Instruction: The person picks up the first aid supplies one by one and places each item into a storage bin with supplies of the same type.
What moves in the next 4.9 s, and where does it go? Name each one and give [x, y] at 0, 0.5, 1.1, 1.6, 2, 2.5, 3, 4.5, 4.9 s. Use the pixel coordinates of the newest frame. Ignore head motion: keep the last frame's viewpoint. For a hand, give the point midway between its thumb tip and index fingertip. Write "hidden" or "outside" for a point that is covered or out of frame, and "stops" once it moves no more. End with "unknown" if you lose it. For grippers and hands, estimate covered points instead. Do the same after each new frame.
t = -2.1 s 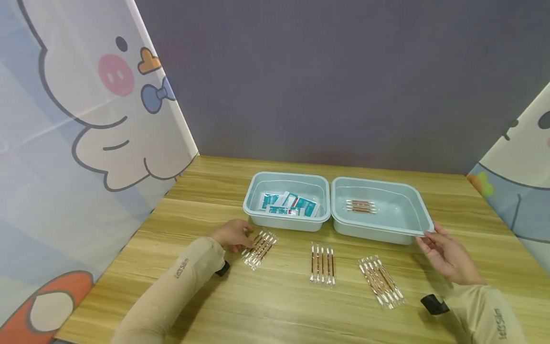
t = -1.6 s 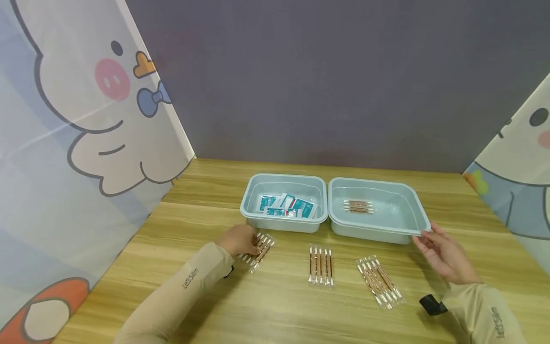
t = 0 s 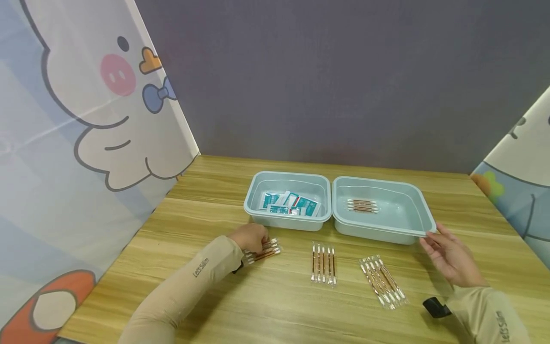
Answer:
clear pack of brown cotton swabs: [263, 251] [271, 251] [291, 242] [315, 217] [329, 206] [336, 197] [344, 193] [364, 192] [365, 198]
left hand: [257, 254] [270, 256] [299, 241] [322, 212] [335, 198] [341, 193] [349, 186] [371, 187] [369, 194]

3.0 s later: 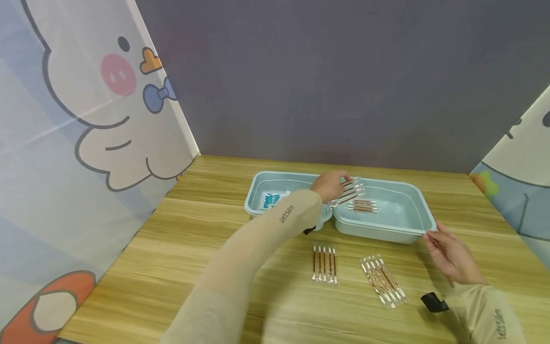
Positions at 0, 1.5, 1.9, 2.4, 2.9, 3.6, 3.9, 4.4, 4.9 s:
clear pack of brown cotton swabs: [345, 193] [365, 191] [366, 198] [364, 207] [362, 214] stops
left hand: [350, 186] [372, 187] [370, 193] [365, 194] [376, 212] [361, 267] [348, 272] [332, 264] [323, 266]

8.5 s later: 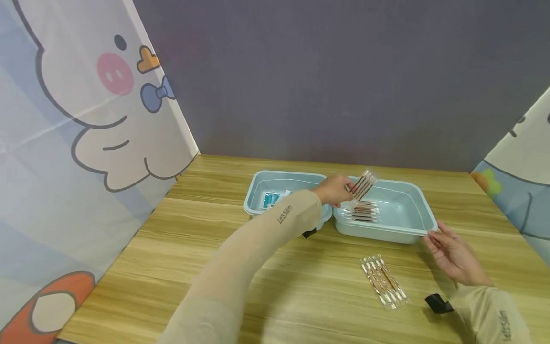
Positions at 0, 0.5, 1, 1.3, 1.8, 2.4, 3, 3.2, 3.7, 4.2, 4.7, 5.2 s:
clear pack of brown cotton swabs: [361, 187] [367, 174] [370, 171] [361, 177] [362, 181] [380, 202] [376, 217] stops
left hand: [359, 196] [361, 187] [361, 181] [352, 183] [354, 187] [369, 204] [361, 190] [370, 199] [399, 250] [398, 276] [394, 281] [400, 287]

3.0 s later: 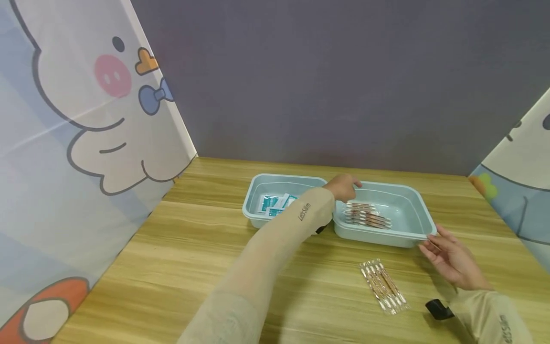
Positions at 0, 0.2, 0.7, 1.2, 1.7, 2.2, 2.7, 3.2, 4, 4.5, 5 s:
clear pack of brown cotton swabs: [383, 286] [383, 286] [383, 286] [383, 286] [383, 286] [386, 287] [386, 287] [386, 287] [377, 292] [380, 284] [385, 238]
left hand: [360, 193] [369, 203] [399, 254] [398, 280] [393, 285] [399, 292] [398, 296] [398, 289] [375, 293] [376, 280] [388, 239]

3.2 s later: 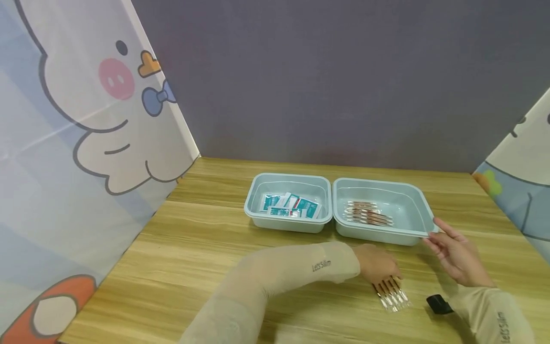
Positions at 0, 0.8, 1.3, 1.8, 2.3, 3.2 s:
clear pack of brown cotton swabs: [387, 286] [378, 290] [380, 282] [386, 236] [382, 215] [372, 193]
left hand: [399, 287] [376, 291] [376, 278] [388, 237] [381, 216] [372, 192]

